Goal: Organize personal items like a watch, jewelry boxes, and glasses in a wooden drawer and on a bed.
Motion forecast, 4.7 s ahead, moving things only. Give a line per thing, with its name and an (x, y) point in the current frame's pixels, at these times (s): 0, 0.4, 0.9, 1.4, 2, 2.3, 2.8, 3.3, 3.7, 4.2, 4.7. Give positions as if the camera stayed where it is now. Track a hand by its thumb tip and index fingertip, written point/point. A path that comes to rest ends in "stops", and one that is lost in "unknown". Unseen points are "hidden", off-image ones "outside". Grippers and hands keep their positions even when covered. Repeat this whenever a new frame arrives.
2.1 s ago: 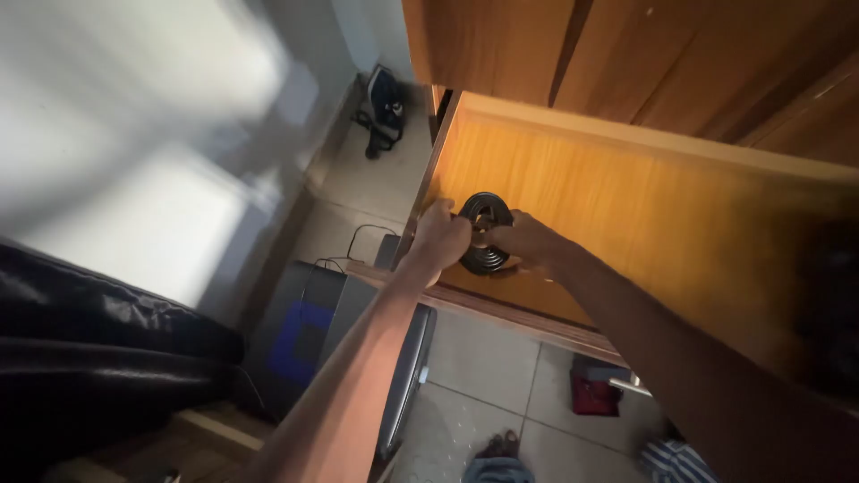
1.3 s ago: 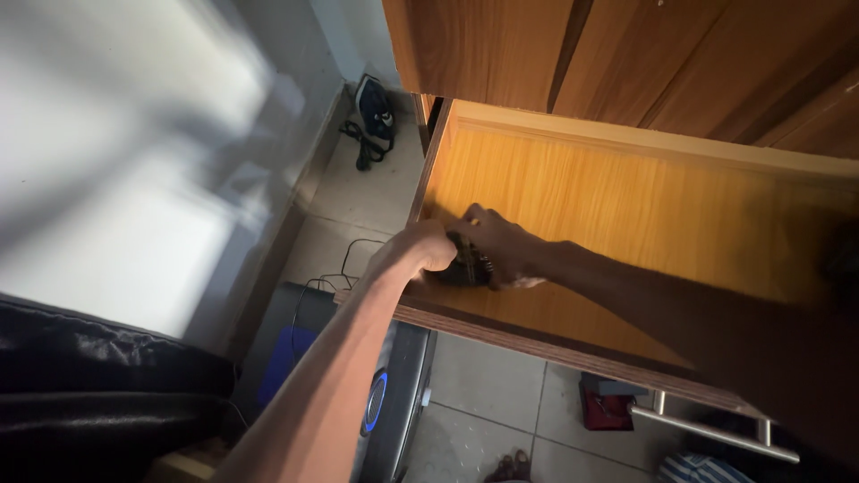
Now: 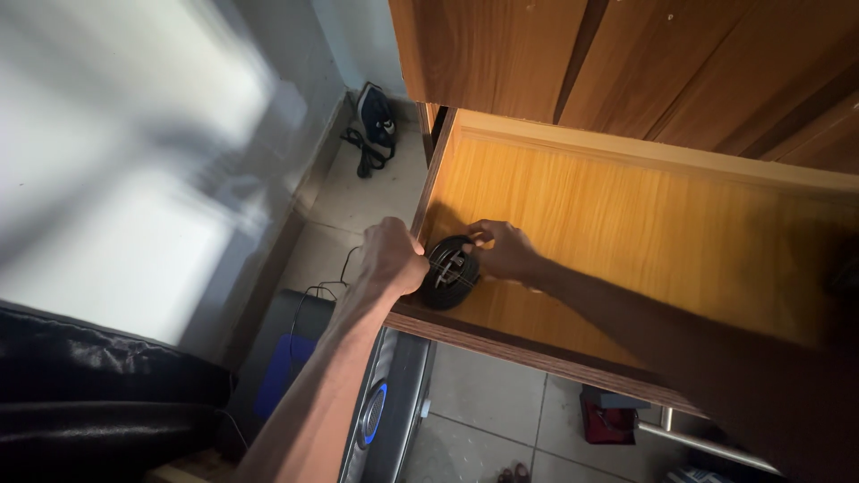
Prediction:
left hand: (415, 265)/(421, 249) (419, 265)/(418, 257) (436, 257)/(445, 250) (452, 226)/(459, 221) (462, 241)/(451, 237) (467, 237)/(443, 233) (463, 229)/(448, 224) (458, 234)/(457, 224) (450, 206)/(464, 200) (642, 346)/(662, 359) outside
right hand: (462, 247)/(467, 233) (443, 240)/(439, 234) (461, 242)/(457, 239) (472, 257)/(462, 243) (464, 248)/(467, 252) (459, 245)/(462, 249) (462, 241)/(465, 245) (462, 255)/(461, 244) (486, 238)/(484, 237) (691, 327)/(662, 319) (816, 479)/(795, 470)

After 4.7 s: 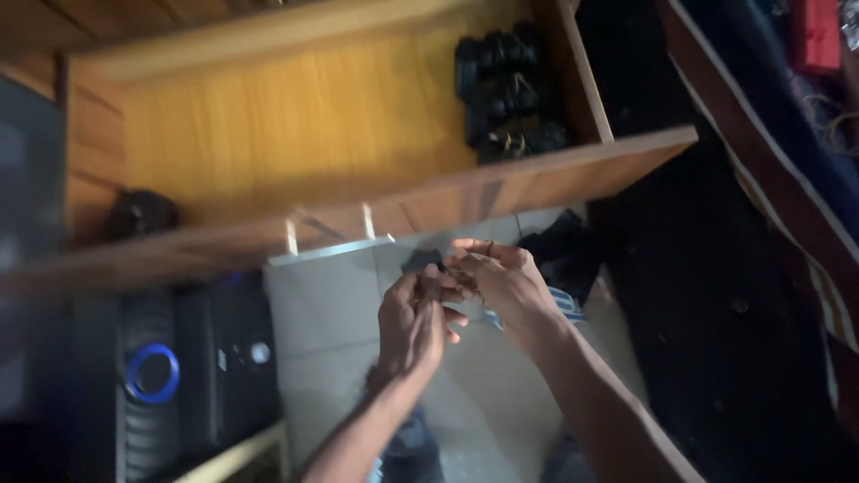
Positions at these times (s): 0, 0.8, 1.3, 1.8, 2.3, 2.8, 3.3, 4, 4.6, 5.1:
gray watch box with red lining: (423, 262) (395, 268) (431, 315) (730, 382) outside outside outside stops
black wristwatch: hidden hidden (447, 335) (684, 395) outside outside outside outside hidden hidden
red watch cushion: hidden hidden hidden (669, 394) outside outside outside outside hidden outside
left hand: (431, 266)/(452, 285) (419, 280)/(384, 286) (429, 344)/(421, 337) (650, 386)/(653, 352) outside outside outside unknown
right hand: (461, 251)/(454, 252) (416, 284)/(411, 269) (462, 333)/(464, 317) (704, 413)/(721, 422) outside outside outside outside unknown

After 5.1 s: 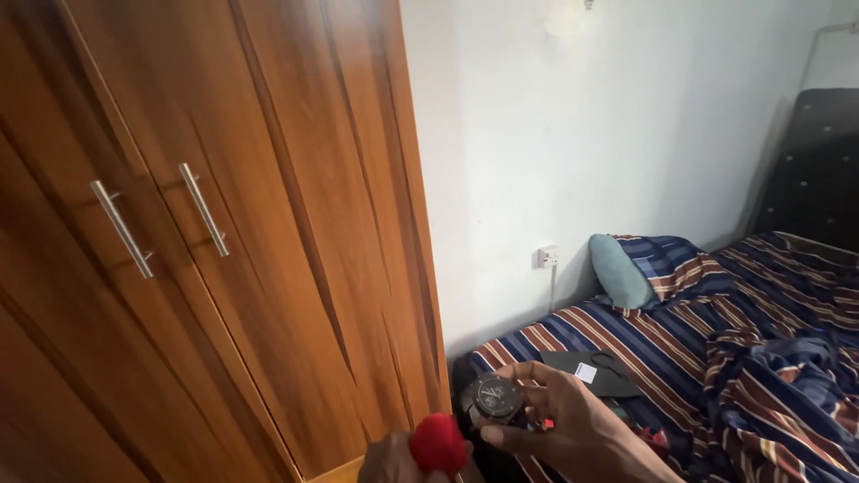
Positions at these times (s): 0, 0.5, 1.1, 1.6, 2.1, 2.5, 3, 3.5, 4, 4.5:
black wristwatch: (495, 397) (493, 388) (479, 398) (493, 397) (472, 398) (479, 395) (503, 428) (495, 399) (490, 411) (489, 412)
red watch cushion: (438, 444) (449, 444) (451, 421) (461, 413) (465, 409) (467, 409) (491, 408) (501, 406) (501, 418) (503, 424)
left hand: (465, 463)/(449, 438) (461, 451)/(438, 422) (462, 458)/(442, 416) (450, 443)/(448, 399) (459, 434)/(444, 399) (471, 435)/(449, 392) (465, 409)/(444, 392) (493, 422)/(469, 393) (487, 455)/(476, 413) (485, 451)/(471, 407)
right hand: (488, 424)/(500, 382) (481, 415)/(497, 375) (461, 433)/(479, 377) (481, 416)/(495, 379) (472, 418)/(478, 376) (493, 405)/(487, 388) (529, 382)/(488, 378) (546, 375)/(487, 394) (507, 429)/(495, 378) (493, 441)/(486, 388)

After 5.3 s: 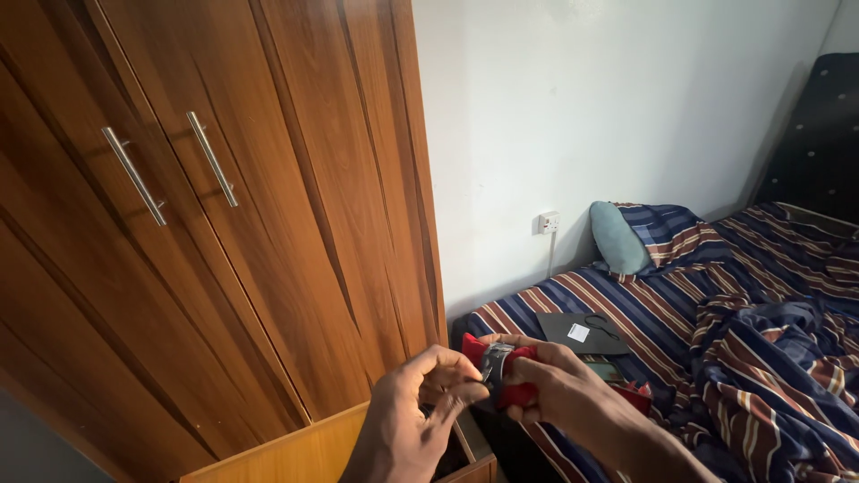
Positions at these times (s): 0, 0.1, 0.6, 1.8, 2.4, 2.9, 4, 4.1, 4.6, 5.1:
black wristwatch: (493, 368) (487, 366) (487, 375) (494, 376) (477, 404) (471, 403) (488, 353) stops
red watch cushion: (502, 372) (498, 371) (502, 377) (509, 380) (497, 400) (491, 400) (477, 354) (475, 352) (477, 343) (474, 358)
left hand: (467, 394)/(468, 380) (468, 389)/(469, 378) (466, 382)/(468, 379) (476, 374)/(471, 375) (462, 385)/(469, 368) (458, 384)/(442, 379) (492, 388)/(469, 373) (492, 381)/(468, 371) (491, 376)/(469, 352) (473, 390)/(443, 309)
right hand: (506, 357)/(494, 354) (508, 355)/(503, 358) (506, 354)/(500, 357) (501, 379)/(488, 359) (493, 427)/(469, 367) (490, 431)/(461, 376) (506, 360)/(484, 321) (503, 354)/(481, 318) (499, 360)/(470, 313) (497, 398)/(478, 312)

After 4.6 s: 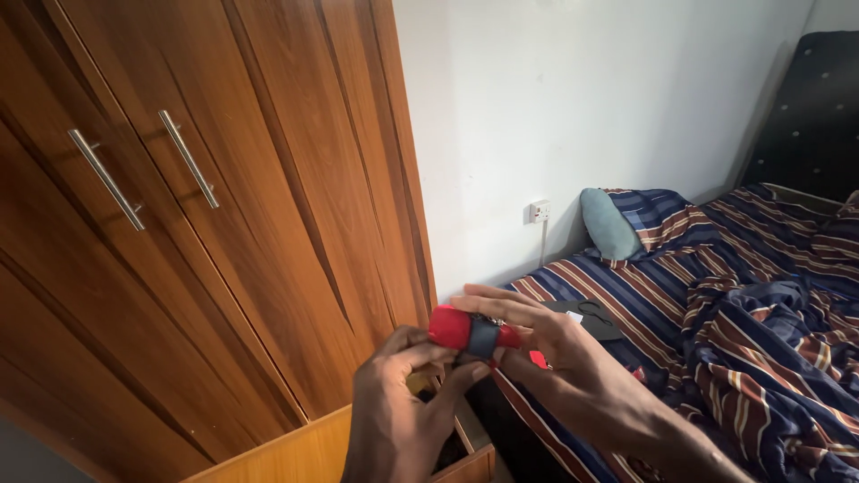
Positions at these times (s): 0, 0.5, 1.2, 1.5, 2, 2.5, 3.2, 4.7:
black wristwatch: (482, 337) (479, 341) (483, 350) (483, 362) (494, 370) (492, 369) (585, 389) (657, 401)
red watch cushion: (470, 333) (467, 348) (474, 359) (480, 373) (490, 372) (488, 373) (573, 392) (655, 407)
left hand: (485, 366)/(462, 342) (466, 381)/(435, 300) (455, 387)/(431, 366) (461, 408)/(437, 393) (496, 424)/(476, 339) (492, 416)/(480, 356) (573, 419)/(568, 364) (602, 393)/(596, 405)
right hand: (491, 350)/(463, 303) (491, 388)/(471, 302) (490, 410)/(480, 334) (493, 416)/(478, 347) (518, 410)/(499, 338) (518, 390)/(507, 361) (580, 373)/(579, 373) (665, 393)/(654, 400)

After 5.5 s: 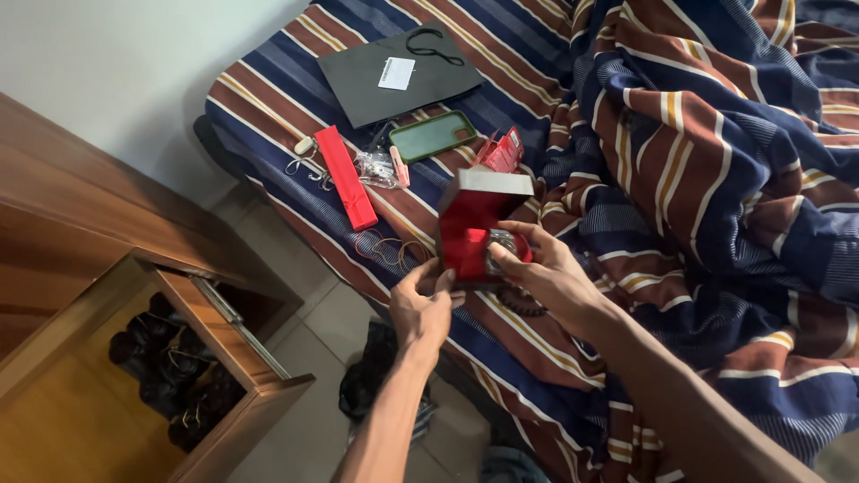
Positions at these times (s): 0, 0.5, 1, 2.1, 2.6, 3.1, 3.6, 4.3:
gray watch box with red lining: (478, 235) (476, 232) (470, 225) (456, 227) (451, 224) (451, 233) (452, 241) (459, 241)
black wristwatch: (501, 251) (495, 246) (466, 241) (458, 245) (450, 245) (450, 245) hidden hidden
red watch cushion: (490, 252) (476, 249) (464, 244) (454, 248) (448, 246) (448, 246) hidden hidden
left hand: (450, 272)/(443, 261) (458, 270)/(445, 257) (442, 268)/(438, 255) (433, 273)/(420, 260) (415, 161)/(406, 166) (436, 206)/(427, 188) (432, 273)/(433, 252) (454, 264)/(441, 256)
right hand: (497, 250)/(498, 228) (490, 230)/(481, 234) (437, 249)/(465, 235) (446, 268)/(483, 233) (509, 168)/(507, 174) (480, 192)/(485, 187) (477, 272)/(480, 258) (475, 259)/(478, 261)

